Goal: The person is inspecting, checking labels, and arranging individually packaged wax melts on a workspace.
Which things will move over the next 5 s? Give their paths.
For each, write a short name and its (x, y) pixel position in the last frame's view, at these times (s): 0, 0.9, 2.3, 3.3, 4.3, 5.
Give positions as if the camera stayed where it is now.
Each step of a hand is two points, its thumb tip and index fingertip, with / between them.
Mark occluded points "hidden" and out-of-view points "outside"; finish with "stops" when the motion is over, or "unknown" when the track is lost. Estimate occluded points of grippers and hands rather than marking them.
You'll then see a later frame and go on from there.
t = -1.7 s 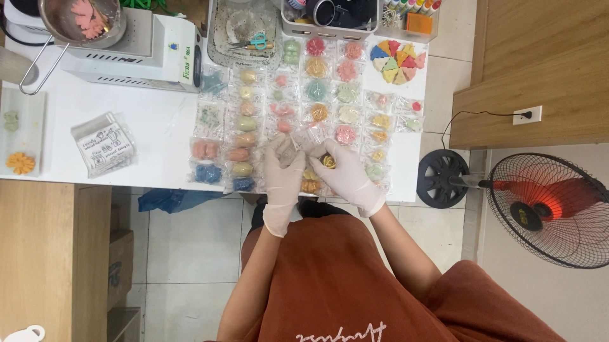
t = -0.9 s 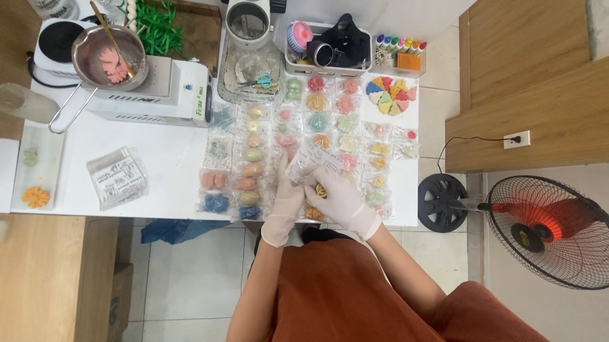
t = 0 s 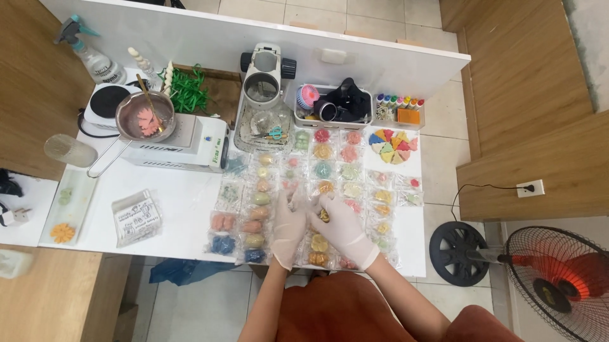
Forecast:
yellow wax melt: (324, 216) (309, 190) (317, 211) (299, 213) (305, 200) (296, 210)
clear printed plastic bag: (306, 193) (286, 180) (293, 190) (281, 191) (291, 216) (299, 215)
left hand: (303, 200)/(296, 185) (292, 182)/(266, 161) (283, 198)/(290, 180) (290, 217)/(294, 195) (288, 237)/(255, 215) (271, 199)/(288, 192)
right hand: (311, 216)/(319, 212) (296, 191)/(306, 186) (319, 215)/(314, 200) (307, 204)/(299, 202) (309, 208)/(316, 201) (315, 220)/(307, 204)

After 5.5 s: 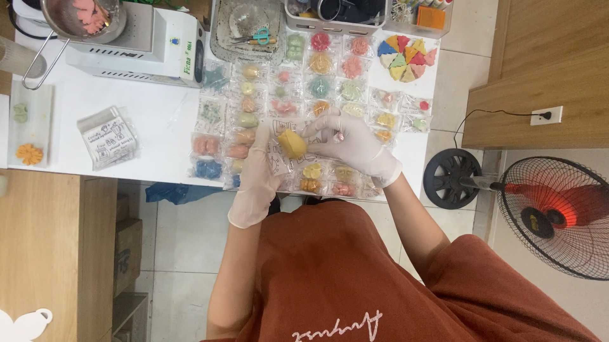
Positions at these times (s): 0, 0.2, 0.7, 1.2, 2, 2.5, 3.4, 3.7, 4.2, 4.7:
yellow wax melt: (291, 143) (286, 146) (291, 139) (292, 133) (294, 159) hidden hidden hidden hidden (27, 239)
clear printed plastic bag: (290, 145) (291, 144) (296, 137) (296, 128) (297, 157) (287, 131) (257, 113) (199, 111) (137, 148) (29, 226)
left hand: (262, 124)/(281, 118) (264, 122)/(292, 116) (274, 125)/(302, 111) (303, 125)/(317, 118) (272, 147)/(311, 144) (265, 144)/(247, 112) (219, 113)/(215, 97) (193, 122)/(185, 102) (138, 149)/(127, 133) (24, 251)/(15, 250)
right hand: (311, 151)/(306, 138) (313, 152)/(301, 136) (314, 140)/(300, 128) (309, 147)/(312, 131) (312, 146)/(316, 134) (305, 116)/(315, 112) (281, 95)/(285, 93) (211, 119)/(188, 99) (151, 127)/(133, 124) (167, 110)/(170, 113)

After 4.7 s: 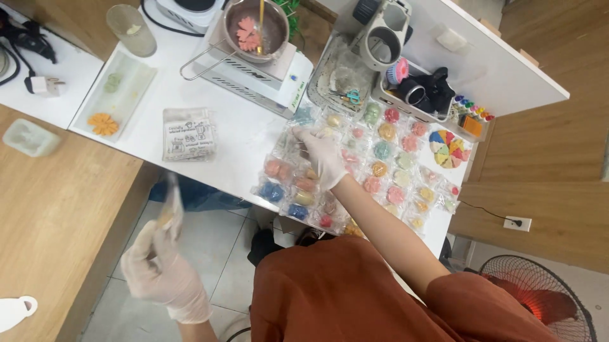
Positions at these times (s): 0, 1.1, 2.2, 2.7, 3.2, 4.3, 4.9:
yellow wax melt: (166, 219) (188, 203) (174, 216) (211, 192) hidden hidden hidden
clear printed plastic bag: (171, 207) (195, 197) (181, 210) (218, 186) (315, 178) (451, 194) (451, 187)
left hand: (158, 231)/(153, 228) (186, 212)/(177, 206) (174, 227)/(163, 221) (206, 200)/(201, 193) (288, 166)/(292, 160) (436, 176)/(440, 167) (433, 171)/(441, 161)
right hand: (296, 132)/(293, 135) (285, 132)/(285, 130) (284, 125)/(290, 120) (274, 132)/(274, 128) (343, 179)/(344, 174) (473, 184)/(471, 173) (476, 183)/(475, 179)

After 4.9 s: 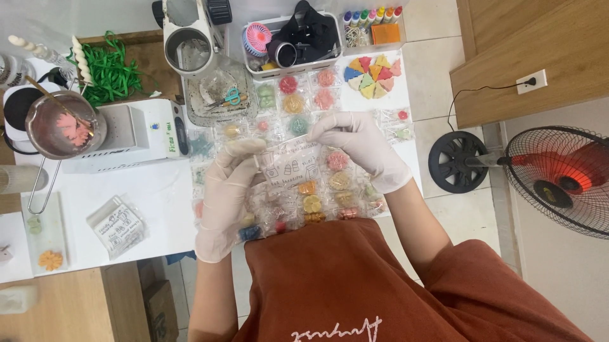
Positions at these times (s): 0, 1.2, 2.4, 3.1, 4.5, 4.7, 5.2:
clear printed plastic bag: (289, 163) (291, 167) (293, 165) (295, 149) (297, 181) (295, 181) (303, 182)
left hand: (256, 161)/(256, 147) (258, 156)/(260, 144) (272, 167)/(272, 155) (285, 165)/(290, 160) (287, 187)/(292, 182) (285, 187)/(291, 184) (291, 184)/(297, 186)
right hand: (321, 140)/(314, 138) (324, 145)/(314, 143) (310, 160)/(301, 148) (308, 157)/(303, 138) (311, 182)/(305, 171) (309, 186)/(299, 172) (309, 171)/(306, 165)

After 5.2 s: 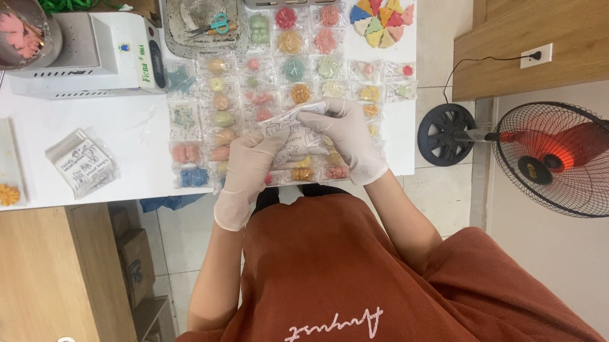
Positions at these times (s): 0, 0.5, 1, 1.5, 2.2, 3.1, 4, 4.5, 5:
clear printed plastic bag: (296, 131) (289, 117) (292, 121) (291, 122) (293, 125) (300, 133) (283, 127) (290, 141) (301, 136)
left hand: (283, 132)/(289, 136) (281, 112)/(286, 106) (286, 113)/(283, 110) (280, 111)/(278, 103) (284, 109)/(277, 99) (293, 115)/(281, 124) (288, 139)/(288, 125) (284, 141)/(292, 128) (304, 158)/(305, 121)
right hand: (304, 119)/(301, 113) (302, 97)/(302, 100) (302, 102)/(298, 102) (293, 106)/(290, 99) (295, 101)/(290, 99) (304, 105)/(299, 106) (301, 132)/(296, 125) (311, 131)/(302, 126) (324, 129)/(316, 125)

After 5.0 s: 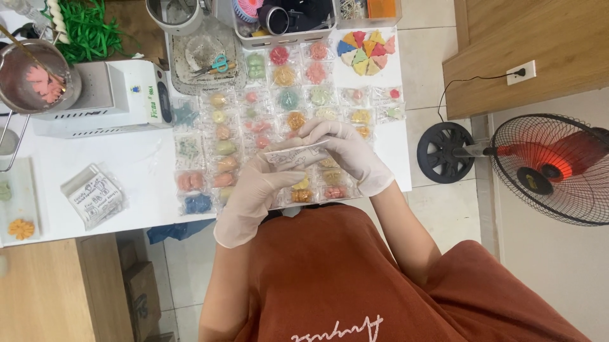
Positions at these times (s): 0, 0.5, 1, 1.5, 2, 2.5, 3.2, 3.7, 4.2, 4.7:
yellow wax melt: hidden (313, 146) (349, 155) (379, 151) (396, 130) (396, 126) (395, 119) (394, 118) (404, 117) (404, 117)
clear printed plastic bag: (297, 157) (315, 145) (348, 153) (377, 150) (395, 131) (395, 127) (394, 119) (394, 119) (404, 117) (404, 117)
left hand: (300, 176)/(300, 142) (296, 138)/(308, 131) (340, 157)/(336, 141) (372, 148)/(368, 142) (379, 152)/(376, 139) (384, 155)/(395, 133) (380, 150)/(389, 129) (385, 144)/(395, 123) (394, 160)/(386, 137) (224, 179)/(216, 168)
right hand: (318, 149)/(310, 145) (318, 164)/(309, 127) (358, 150)/(353, 137) (385, 148)/(379, 146) (403, 125)/(401, 128) (400, 122)/(398, 126) (404, 124)/(407, 121) (401, 125)/(404, 118) (401, 130)/(409, 128) (398, 130)/(399, 131)

